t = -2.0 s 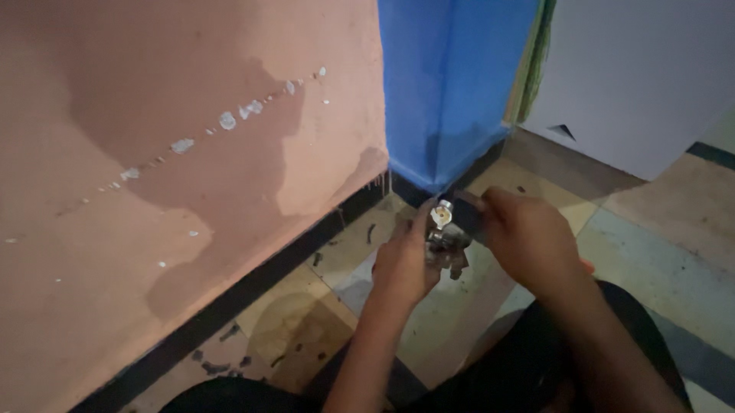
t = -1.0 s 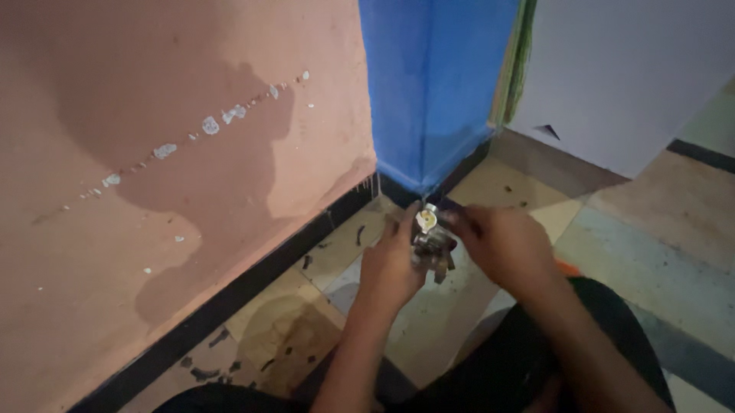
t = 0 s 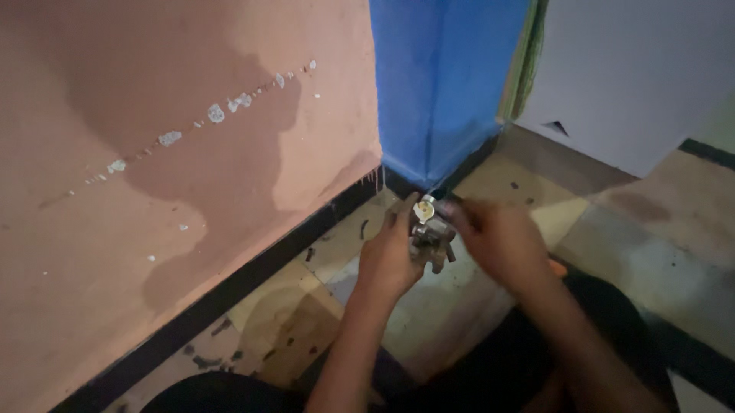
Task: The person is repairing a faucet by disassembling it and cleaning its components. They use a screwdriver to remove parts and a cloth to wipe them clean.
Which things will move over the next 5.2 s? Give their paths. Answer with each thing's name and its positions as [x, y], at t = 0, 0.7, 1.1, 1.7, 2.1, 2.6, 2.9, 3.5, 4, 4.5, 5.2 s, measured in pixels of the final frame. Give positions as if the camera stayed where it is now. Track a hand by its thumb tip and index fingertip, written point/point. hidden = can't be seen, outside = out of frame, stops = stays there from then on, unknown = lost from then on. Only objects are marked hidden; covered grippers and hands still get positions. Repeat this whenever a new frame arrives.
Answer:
orange-handled knife tool: [500, 237] [501, 233] [508, 241] [502, 246] [506, 249] [503, 243] [506, 247] [491, 252] [509, 240] [512, 242] [510, 219]
right hand: [459, 202]/[468, 204] [449, 214]/[462, 222] [450, 218]/[468, 229] [451, 223]/[467, 233] [454, 223]/[471, 237] [456, 222]/[471, 229] [455, 224]/[471, 232] [442, 234]/[453, 249] [454, 220]/[469, 229] [458, 211]/[471, 224] [472, 194]/[482, 204]

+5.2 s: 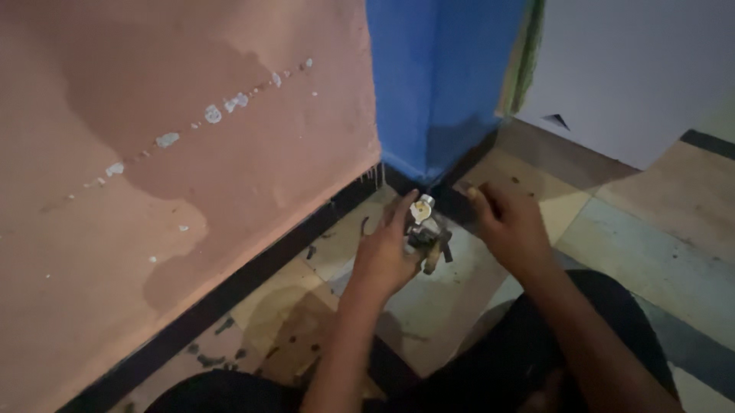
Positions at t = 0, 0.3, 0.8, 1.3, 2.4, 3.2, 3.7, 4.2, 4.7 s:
metal faucet valve assembly: [425, 231] [432, 249] [439, 218] [429, 229] [435, 240] [421, 248] [403, 257] [408, 243] [408, 237]
orange-handled knife tool: [505, 220] [482, 230] [501, 223] [486, 227] [528, 228] [526, 238] [505, 241] [485, 245] [465, 248]
left hand: [425, 256]/[413, 192] [424, 269]/[426, 211] [443, 240]/[416, 193] [455, 249]/[421, 202] [453, 257]/[439, 220] [437, 264]/[410, 221] [399, 244]/[405, 212] [416, 248]/[394, 179] [418, 244]/[400, 198]
right hand: [467, 195]/[477, 205] [444, 214]/[443, 203] [474, 194]/[477, 208] [454, 209]/[454, 213] [470, 230]/[488, 242] [485, 225]/[502, 238] [425, 230]/[413, 223] [423, 272]/[425, 228] [423, 257]/[430, 214]

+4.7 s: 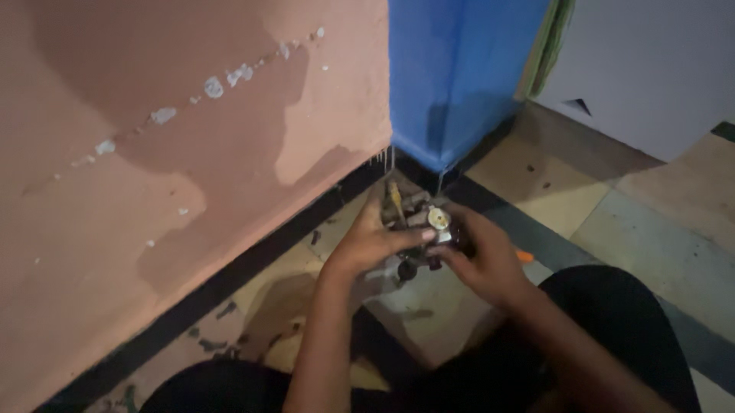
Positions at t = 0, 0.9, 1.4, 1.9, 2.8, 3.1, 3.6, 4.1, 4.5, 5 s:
metal faucet valve assembly: [421, 228] [423, 237] [440, 251] [440, 251] [431, 245] [434, 249] [440, 246] [443, 249] [441, 245] [417, 242]
orange-handled knife tool: [482, 242] [500, 236] [526, 223] [534, 227] [529, 229] [526, 232] [561, 220] [557, 215] [520, 237] [490, 245]
left hand: [433, 236]/[414, 185] [451, 250]/[414, 200] [461, 273]/[449, 219] [457, 267]/[448, 214] [454, 263]/[436, 213] [452, 257]/[439, 209] [458, 265]/[443, 213] [460, 266]/[446, 218] [463, 257]/[449, 213] [441, 259]/[424, 212]
right hand: [436, 249]/[446, 204] [464, 228]/[451, 215] [476, 242]/[467, 236] [465, 244]/[463, 232] [466, 239]/[464, 232] [467, 238]/[469, 232] [481, 230]/[477, 223] [486, 225]/[486, 222] [473, 243]/[469, 239] [497, 218]/[484, 201]

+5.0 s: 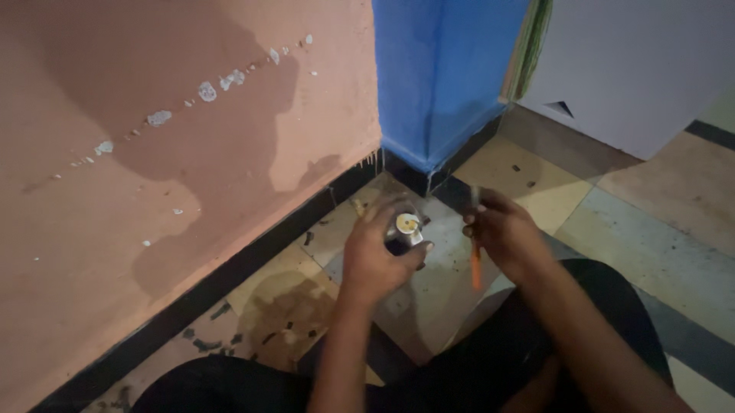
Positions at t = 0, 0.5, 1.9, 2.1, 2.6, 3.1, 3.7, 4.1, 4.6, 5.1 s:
metal faucet valve assembly: [403, 233] [400, 229] [407, 237] [406, 230] [408, 230] [425, 231] [427, 234] [424, 230] [431, 233] [423, 228]
orange-handled knife tool: [475, 237] [473, 239] [535, 234] [515, 193] [480, 212] [502, 223] [507, 233] [534, 208] [517, 232] [506, 228]
left hand: [426, 248]/[409, 205] [425, 243]/[405, 205] [427, 247]/[414, 203] [425, 245]/[408, 207] [429, 246]/[414, 202] [446, 252]/[425, 204] [440, 246]/[429, 205] [446, 242]/[423, 199] [443, 247]/[428, 206] [447, 242]/[419, 202]
right hand: [482, 211]/[469, 196] [466, 240]/[453, 221] [516, 236]/[497, 220] [528, 218]/[518, 203] [458, 212]/[443, 202] [447, 219]/[455, 219] [445, 237]/[460, 233] [458, 213]/[471, 211] [456, 229]/[456, 221] [458, 223]/[463, 218]

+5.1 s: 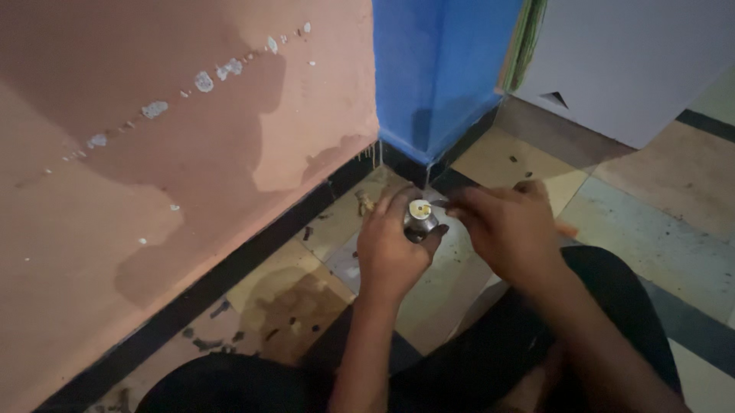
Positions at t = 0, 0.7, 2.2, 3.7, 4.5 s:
metal faucet valve assembly: [419, 220] [422, 222] [423, 221] [434, 225] [431, 232]
orange-handled knife tool: [503, 217] [504, 223] [497, 215] [517, 233] [512, 237]
left hand: [443, 233]/[414, 193] [442, 237]/[417, 194] [442, 238]/[422, 199] [452, 239]/[430, 195] [448, 247]/[429, 201]
right hand: [455, 213]/[459, 208] [446, 217]/[465, 226] [454, 204]/[467, 205] [456, 218]/[476, 226] [455, 220]/[475, 229]

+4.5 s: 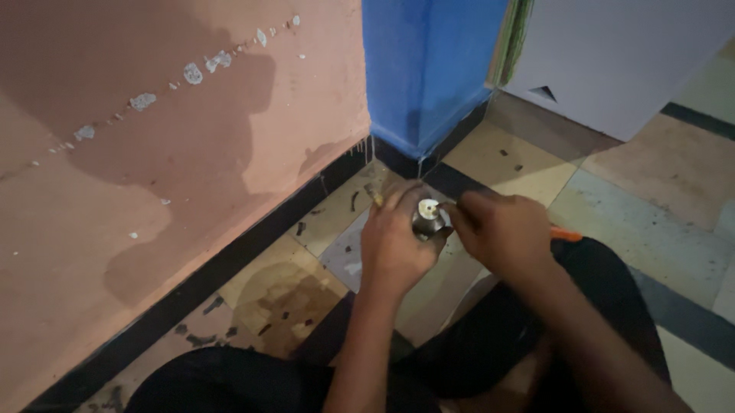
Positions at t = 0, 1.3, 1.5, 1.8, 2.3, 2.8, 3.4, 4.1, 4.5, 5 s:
metal faucet valve assembly: [427, 220] [390, 207] [374, 218] [389, 232] [450, 200] [460, 246] [415, 211] [374, 194] stops
orange-handled knife tool: [508, 224] [498, 221] [486, 223] hidden hidden hidden hidden [454, 208] [431, 211] [430, 223]
left hand: [443, 235]/[425, 189] [421, 209]/[375, 183] [392, 204]/[357, 200] [378, 196]/[348, 196] [424, 211]/[321, 148] [472, 301]/[458, 177] [437, 227]/[403, 185] [400, 199]/[360, 177] [399, 202]/[357, 175] [407, 200]/[361, 170]
right hand: [450, 208]/[471, 217] [469, 202]/[475, 210] [449, 221]/[455, 206] [416, 266]/[417, 219] [435, 235]/[435, 221] [433, 281]/[420, 254] [438, 215]/[438, 198] [453, 199]/[447, 198] [408, 219]/[414, 214] [409, 223]/[412, 218]

